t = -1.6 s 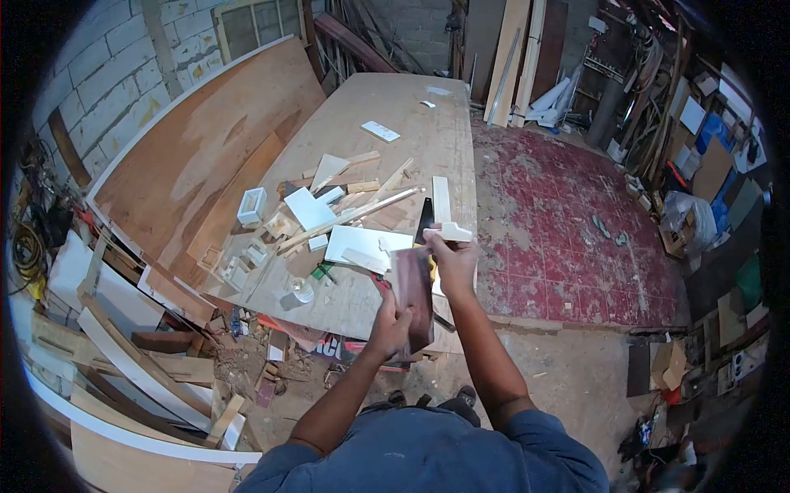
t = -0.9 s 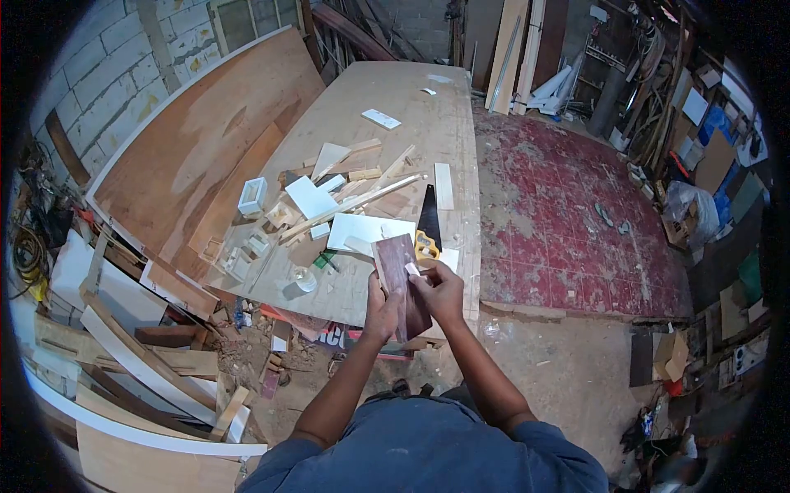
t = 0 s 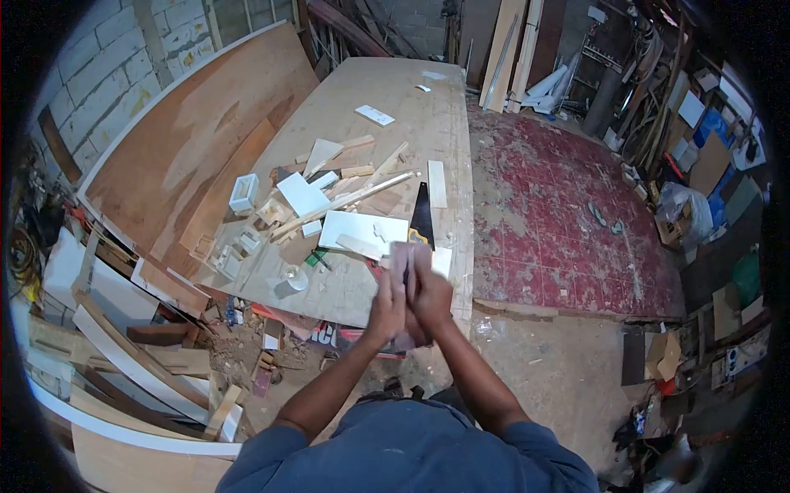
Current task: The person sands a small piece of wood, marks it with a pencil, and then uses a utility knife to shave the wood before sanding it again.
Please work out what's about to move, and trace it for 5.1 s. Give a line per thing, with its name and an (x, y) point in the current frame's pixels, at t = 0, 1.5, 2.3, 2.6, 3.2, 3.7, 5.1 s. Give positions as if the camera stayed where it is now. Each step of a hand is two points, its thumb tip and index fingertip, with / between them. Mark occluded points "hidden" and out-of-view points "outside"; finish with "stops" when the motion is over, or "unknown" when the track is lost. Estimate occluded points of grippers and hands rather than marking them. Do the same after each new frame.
reddish sanding block: (411, 286) (394, 287) (399, 272) (380, 268) (389, 271) (391, 296) (324, 280)
small pale wood workpiece: (411, 274) (417, 274) (409, 289) (404, 300) (411, 284) (438, 253) (411, 323)
left hand: (400, 285)/(393, 269) (385, 285)/(374, 270) (382, 273)/(380, 263) (370, 262)/(369, 253) (377, 263)/(379, 256) (381, 286)/(376, 282) (313, 277)/(315, 270)
right hand: (411, 273)/(415, 252) (409, 280)/(411, 273) (399, 294)/(400, 287) (403, 296)/(402, 290) (405, 287)/(406, 285) (434, 251)/(433, 250) (405, 334)/(398, 319)

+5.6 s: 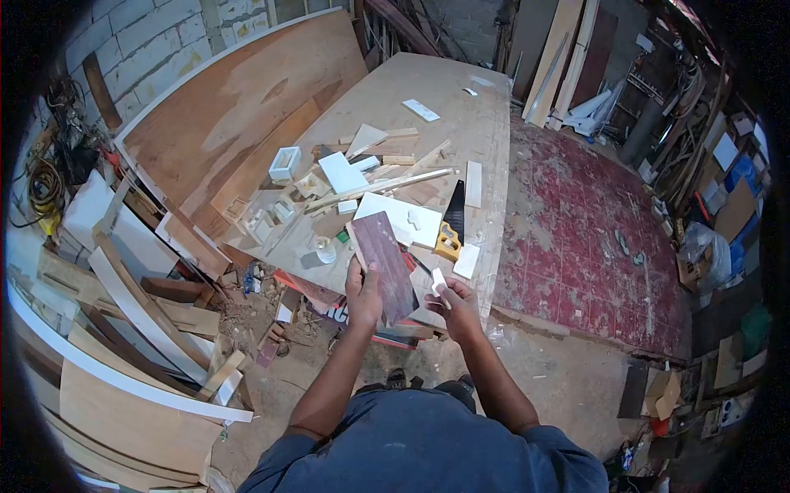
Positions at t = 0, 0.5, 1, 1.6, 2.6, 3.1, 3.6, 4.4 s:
reddish sanding block: (385, 266) (410, 266) (416, 270) (405, 269) (412, 278) (438, 277) (399, 307) (404, 298)
small pale wood workpiece: (438, 282) (434, 274) (442, 269) (436, 262) (458, 272) (450, 289) (501, 283) (524, 315)
left hand: (372, 264)/(373, 253) (403, 279)/(400, 267) (409, 281)/(405, 273) (399, 269)/(402, 265) (403, 271)/(408, 266) (436, 291)/(432, 284) (393, 299)/(390, 301) (397, 295)/(393, 302)
right hand: (437, 287)/(437, 279) (432, 280)/(435, 266) (445, 269)/(444, 258) (438, 270)/(442, 265) (461, 272)/(466, 267) (447, 289)/(451, 285) (496, 277)/(500, 270) (527, 318)/(530, 312)

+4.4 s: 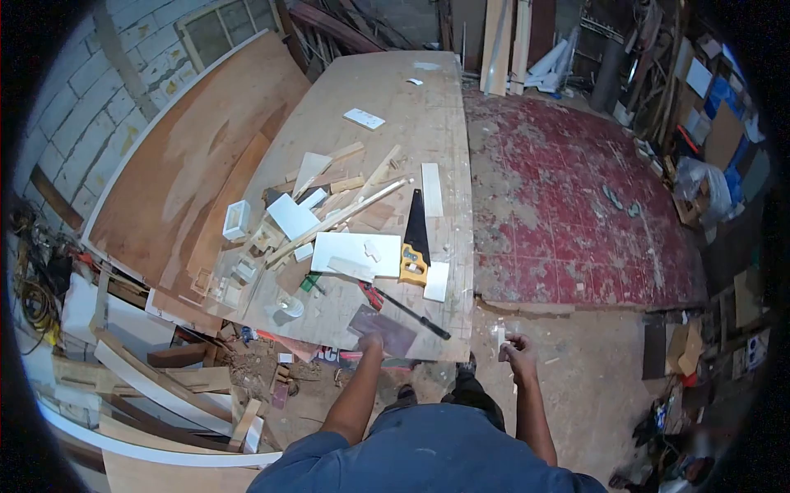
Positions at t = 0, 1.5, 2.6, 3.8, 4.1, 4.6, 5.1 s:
small pale wood workpiece: (501, 341) (516, 307) (506, 280) (446, 252) (447, 259) (444, 276) (443, 277)
small white notched template piece: (372, 251) (372, 251) (409, 288) (415, 267) (431, 263) (439, 275) (436, 276)
left hand: (372, 332)/(372, 338) (417, 289)/(413, 290) (402, 282)/(401, 279) (424, 273)/(418, 250) (436, 272)/(431, 247) (435, 288)/(426, 276) (432, 288)/(425, 282)
right hand: (505, 344)/(507, 337) (511, 313)/(511, 310) (501, 282)/(500, 278) (447, 265)/(440, 238) (448, 266)/(442, 238) (454, 279)/(443, 253) (461, 275)/(454, 265)

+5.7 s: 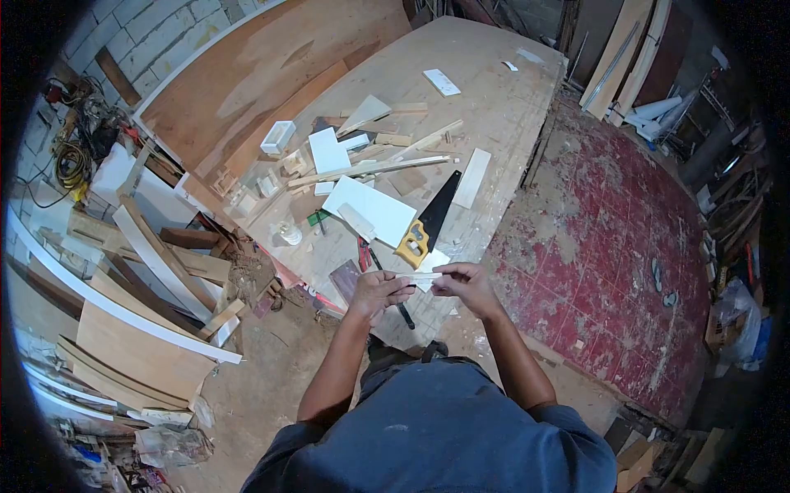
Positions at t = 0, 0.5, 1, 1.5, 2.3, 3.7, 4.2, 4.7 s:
small pale wood workpiece: (420, 277) (421, 288) (412, 282) (409, 279) (344, 312) (249, 252) stops
small white notched template piece: (413, 276) (415, 287) (405, 280) (404, 275) (339, 308) (246, 249) stops
dark pencil: (320, 223) (320, 223) (320, 223) (320, 223) (320, 223) (312, 215) (294, 238) (290, 229)
left hand: (405, 278)/(405, 280) (405, 285)/(405, 290) (403, 285)/(401, 284) (405, 280)/(404, 280) (341, 313)/(341, 314) (245, 253)/(247, 254) stops
right hand: (439, 282)/(436, 271) (433, 294)/(432, 280) (427, 288)/(426, 283) (422, 288)/(422, 287) (398, 306)/(401, 305) (321, 227)/(328, 225) (314, 246)/(311, 236) (305, 238)/(306, 236)

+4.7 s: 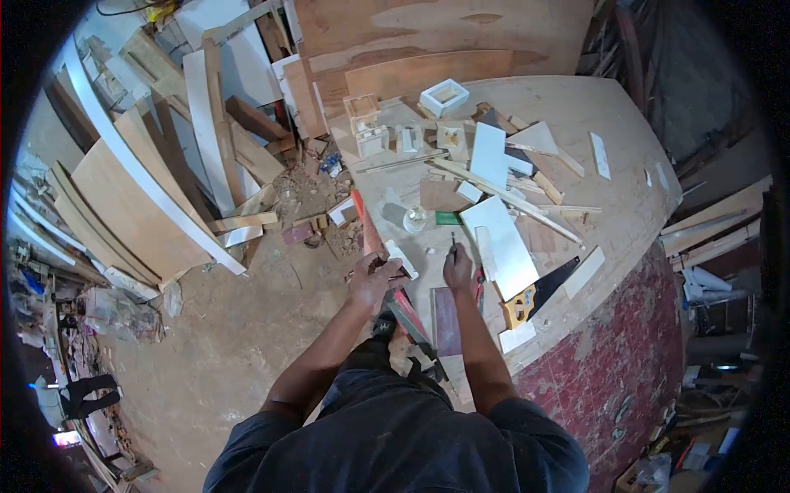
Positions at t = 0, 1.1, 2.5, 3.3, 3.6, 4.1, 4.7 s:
small pale wood workpiece: (401, 259) (566, 375) (572, 357) (571, 356) (575, 362) (578, 371) (571, 369)
small white notched template piece: (397, 254) (567, 367) (572, 348) (571, 349) (574, 355) (573, 358) (572, 364)
dark pencil: (453, 245) (602, 468) (620, 447) (632, 438) (636, 444) (649, 456) (656, 468)
left hand: (399, 261)/(397, 260) (555, 378)/(556, 362) (570, 363)/(564, 354) (568, 356)/(564, 340) (573, 367)/(568, 348) (570, 369)/(567, 350) (564, 378)/(567, 361)
right hand: (451, 255)/(451, 252) (557, 394)/(572, 389) (563, 378)/(573, 363) (578, 376)/(574, 367) (578, 381)/(578, 367) (602, 386)/(598, 379) (600, 392)/(604, 387)

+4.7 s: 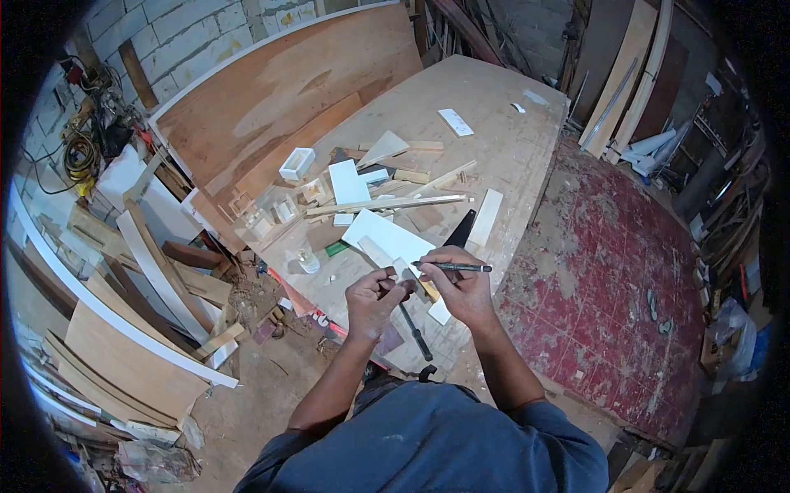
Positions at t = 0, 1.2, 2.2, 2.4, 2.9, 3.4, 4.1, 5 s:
small pale wood workpiece: (406, 275) (405, 289) (402, 291) (401, 291) (402, 291) (404, 290) (405, 283) (409, 279)
small white notched template piece: (402, 270) (401, 283) (400, 286) (398, 286) (400, 286) (400, 283) (399, 276) (403, 271)
dark pencil: (454, 266) (441, 277) (444, 282) (451, 279) (447, 291) (451, 291) (462, 296) (461, 303)
left hand: (401, 285)/(398, 271) (395, 297)/(394, 286) (398, 302)/(395, 292) (401, 304)/(397, 295) (399, 304)/(397, 294) (400, 301)/(396, 291) (399, 288)/(393, 278) (404, 284)/(396, 276)
right hand: (424, 269)/(424, 263) (413, 282)/(414, 277) (415, 284)/(414, 279) (420, 280)/(420, 273) (418, 288)/(418, 283) (423, 291)/(422, 287) (435, 295)/(434, 294) (436, 299)/(436, 297)

